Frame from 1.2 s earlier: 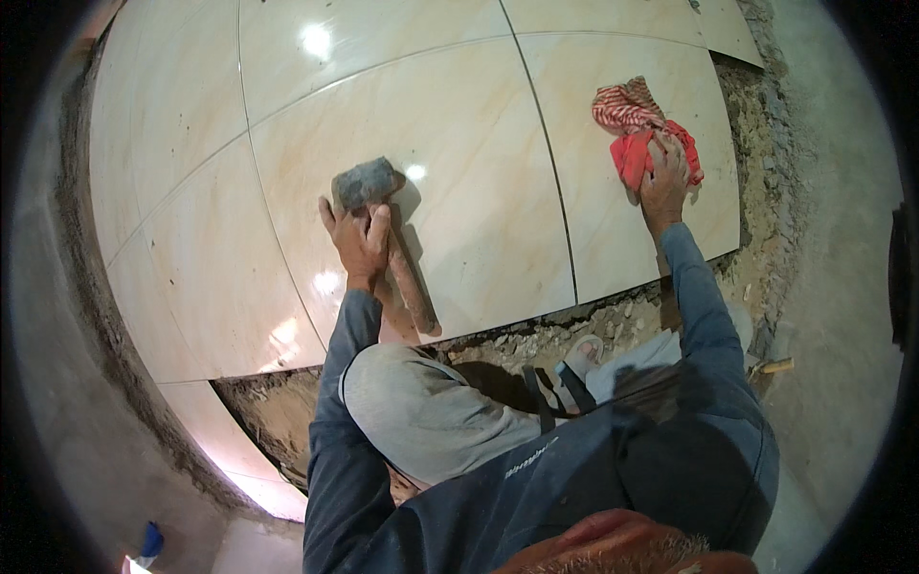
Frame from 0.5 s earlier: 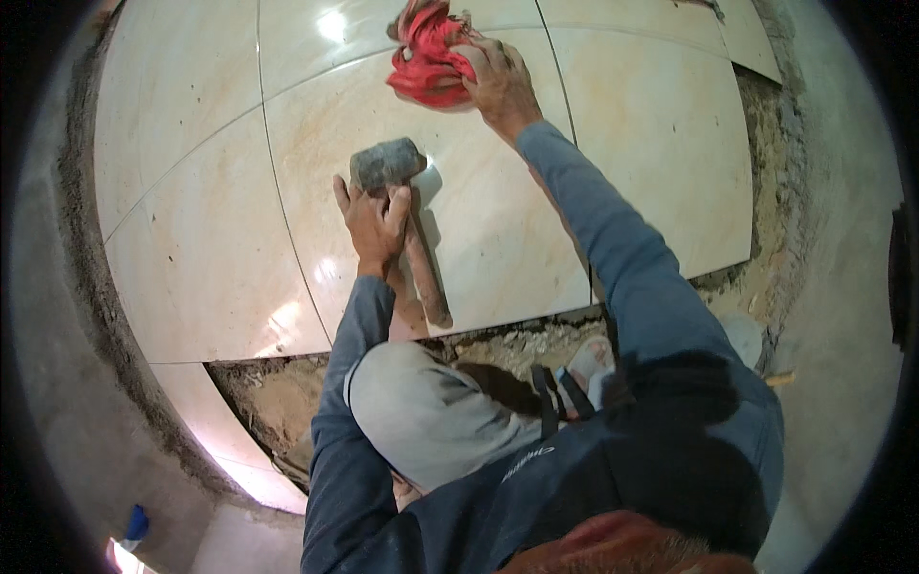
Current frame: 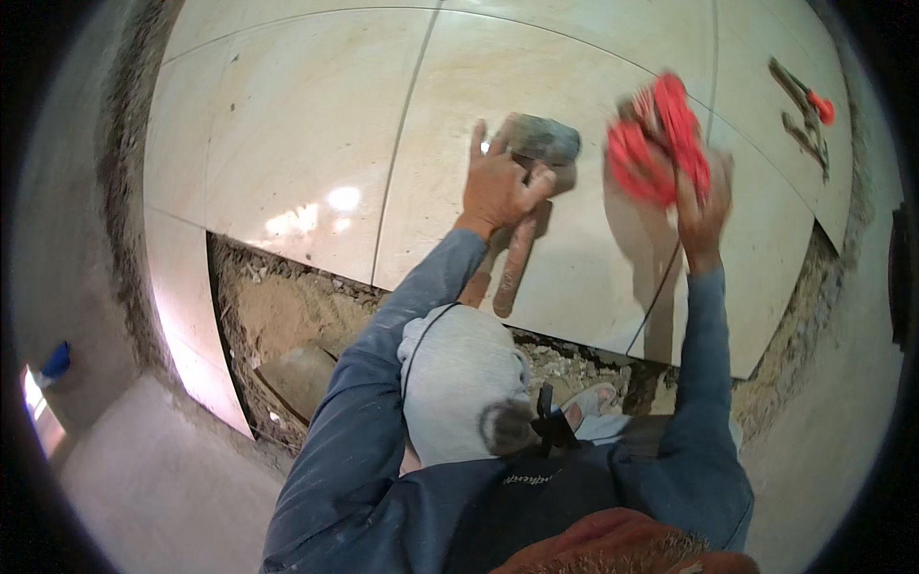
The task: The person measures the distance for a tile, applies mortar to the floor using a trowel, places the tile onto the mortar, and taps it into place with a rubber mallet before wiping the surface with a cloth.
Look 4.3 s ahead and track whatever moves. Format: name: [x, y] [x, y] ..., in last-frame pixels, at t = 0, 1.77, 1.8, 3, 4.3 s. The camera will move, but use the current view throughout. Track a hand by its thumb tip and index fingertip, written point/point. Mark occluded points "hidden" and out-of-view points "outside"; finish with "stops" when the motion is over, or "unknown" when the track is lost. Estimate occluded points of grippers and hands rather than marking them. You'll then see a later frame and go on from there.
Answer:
rubber mallet with wooden handle: [541, 143] [532, 141] [534, 141] [338, 283] [498, 267]
red cloth with striped patch: [655, 143] [734, 232] [725, 232] [698, 345] [493, 330]
left hand: [550, 178]/[532, 169] [543, 172]/[520, 162] [543, 172]/[519, 162] [368, 306]/[372, 310] [495, 302]/[488, 293]
right hand: [675, 165]/[680, 139] [683, 176]/[698, 158] [674, 204]/[691, 182] [707, 303]/[720, 300] [612, 195]/[632, 164]

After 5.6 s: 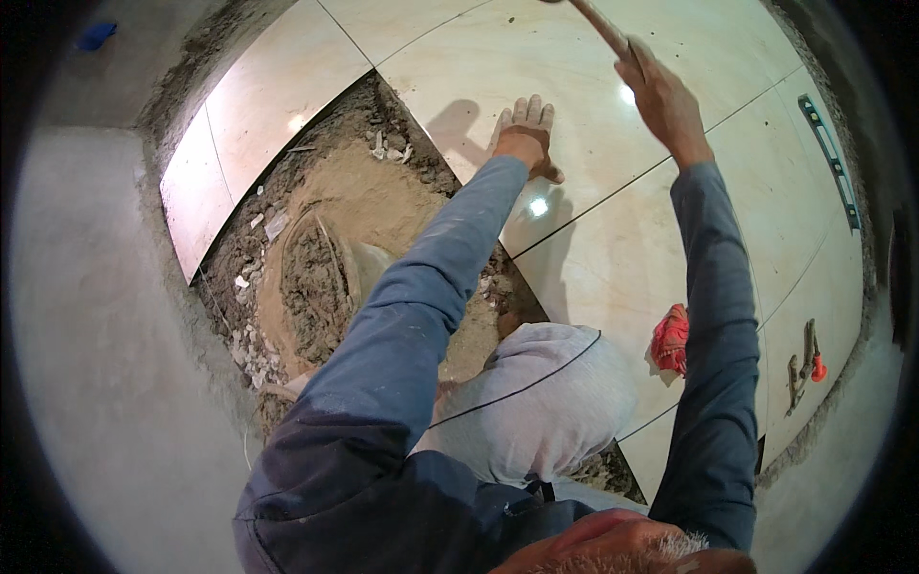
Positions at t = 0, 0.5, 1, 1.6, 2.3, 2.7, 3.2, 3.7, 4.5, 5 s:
rubber mallet with wooden handle: [563, 3] hidden hidden [728, 270] [734, 146] [712, 157] [691, 386] [717, 445] [735, 444] [706, 467]
red cloth with striped patch: [671, 340] [671, 340] [671, 340] [671, 340] [671, 340] [671, 340] [671, 340] [671, 340] [671, 340] [699, 438]
right hand: [626, 75]/[635, 53] [693, 86]/[697, 64] [699, 86]/[700, 62] [697, 336]/[689, 332] [704, 217]/[723, 208] [694, 232]/[712, 220] [634, 439]/[634, 431] [670, 475]/[656, 468] [684, 473]/[671, 466] [659, 499]/[648, 490]

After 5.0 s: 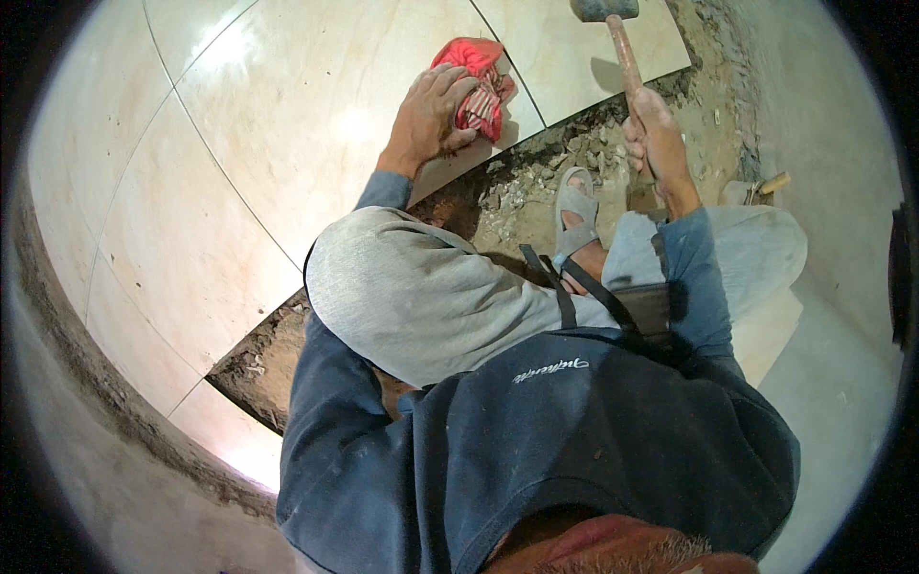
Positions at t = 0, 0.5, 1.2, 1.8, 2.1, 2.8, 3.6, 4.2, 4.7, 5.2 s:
rubber mallet with wooden handle: [606, 9] [618, 27] outside hidden hidden [236, 215] [278, 396] [192, 272] [437, 12] [245, 78]
red cloth with striped patch: [474, 86] [467, 85] [419, 99] [378, 97] [383, 83] [281, 183] stops
left hand: [473, 124]/[472, 73] [471, 126]/[469, 73] [442, 137]/[418, 89] [432, 138]/[397, 108] [433, 129]/[398, 101] [293, 203]/[268, 229] [293, 196]/[264, 231] [299, 190]/[261, 199] [270, 175]/[231, 194] [319, 200]/[278, 220]
right hand: [641, 92]/[626, 101] [647, 107]/[635, 111] [753, 137]/[727, 108] [623, 178]/[599, 156] [623, 183]/[606, 157] [342, 173]/[310, 146] [237, 371]/[244, 365] [260, 232]/[238, 192] [582, 98]/[592, 92] [386, 134]/[394, 103]

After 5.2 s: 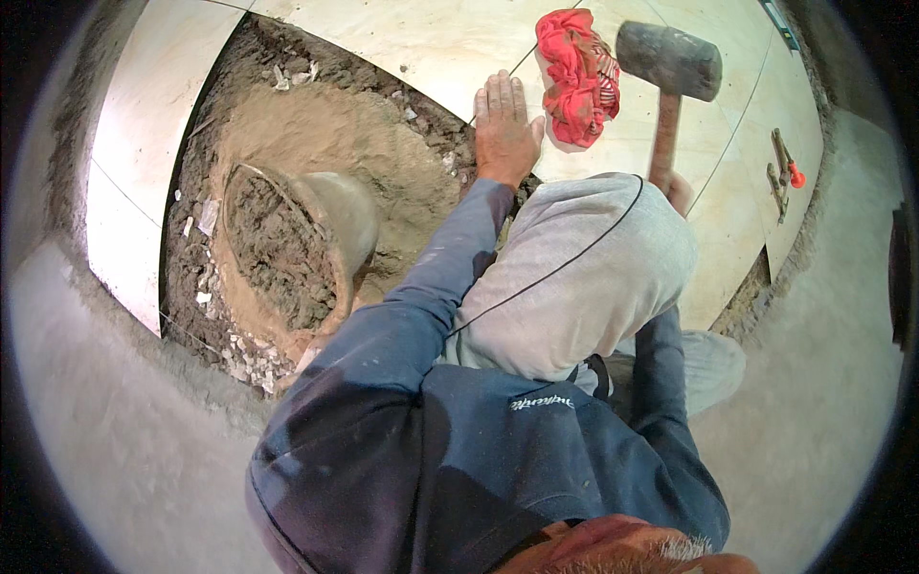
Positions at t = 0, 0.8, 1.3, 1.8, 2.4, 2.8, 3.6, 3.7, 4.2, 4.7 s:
rubber mallet with wooden handle: [669, 65] [675, 67] [768, 215] [810, 421] [709, 361] [694, 364] [682, 360] [668, 380] [675, 368] [715, 336]
red cloth with striped patch: [577, 77] [577, 77] [550, 2] outside [721, 165] [706, 210] [689, 202] [686, 197] [693, 256] [688, 245]
left hand: [548, 121]/[521, 80] [543, 120]/[517, 79] [571, 61]/[576, 32] outside [734, 175]/[728, 161] [710, 222]/[720, 222] [672, 237]/[699, 209] [695, 214]/[715, 175] [715, 256]/[732, 237] [676, 284]/[713, 248]
right hand: [636, 178]/[651, 177] [655, 186]/[660, 194] [720, 314]/[712, 319] [748, 429]/[741, 421] [666, 359]/[661, 358] [658, 359]/[654, 356] [635, 376]/[634, 372] [627, 389]/[628, 385] [636, 388]/[647, 385] [696, 372]/[695, 362]

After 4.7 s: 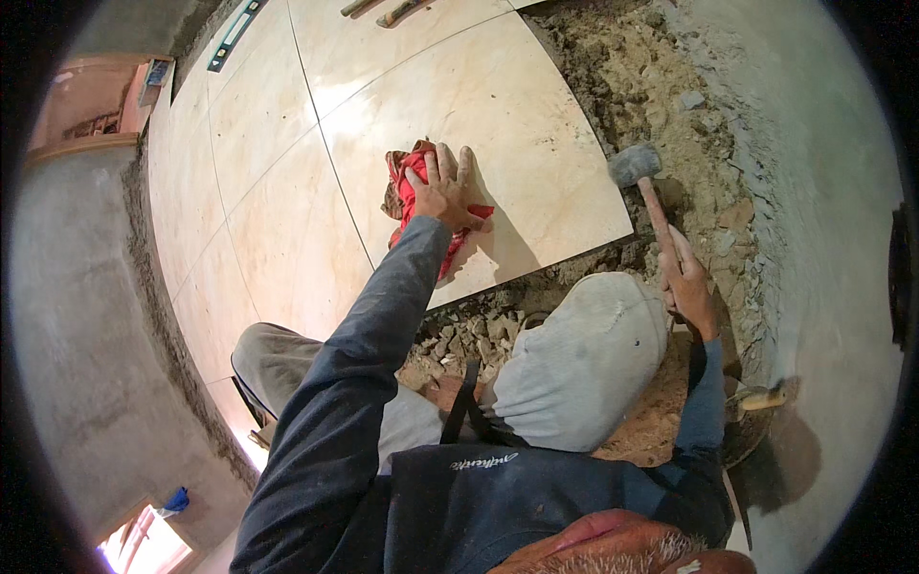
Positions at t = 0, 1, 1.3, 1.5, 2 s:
rubber mallet with wooden handle: [636, 166] [629, 214] [689, 318] hidden hidden
left hand: [487, 233]/[463, 148] [476, 226]/[454, 146] [470, 207]/[455, 144] [439, 185]/[428, 133] [195, 218]/[174, 191]
right hand: [667, 248]/[674, 223] [616, 315]/[626, 296] [628, 387]/[639, 378] [636, 412]/[650, 411] [606, 104]/[611, 106]

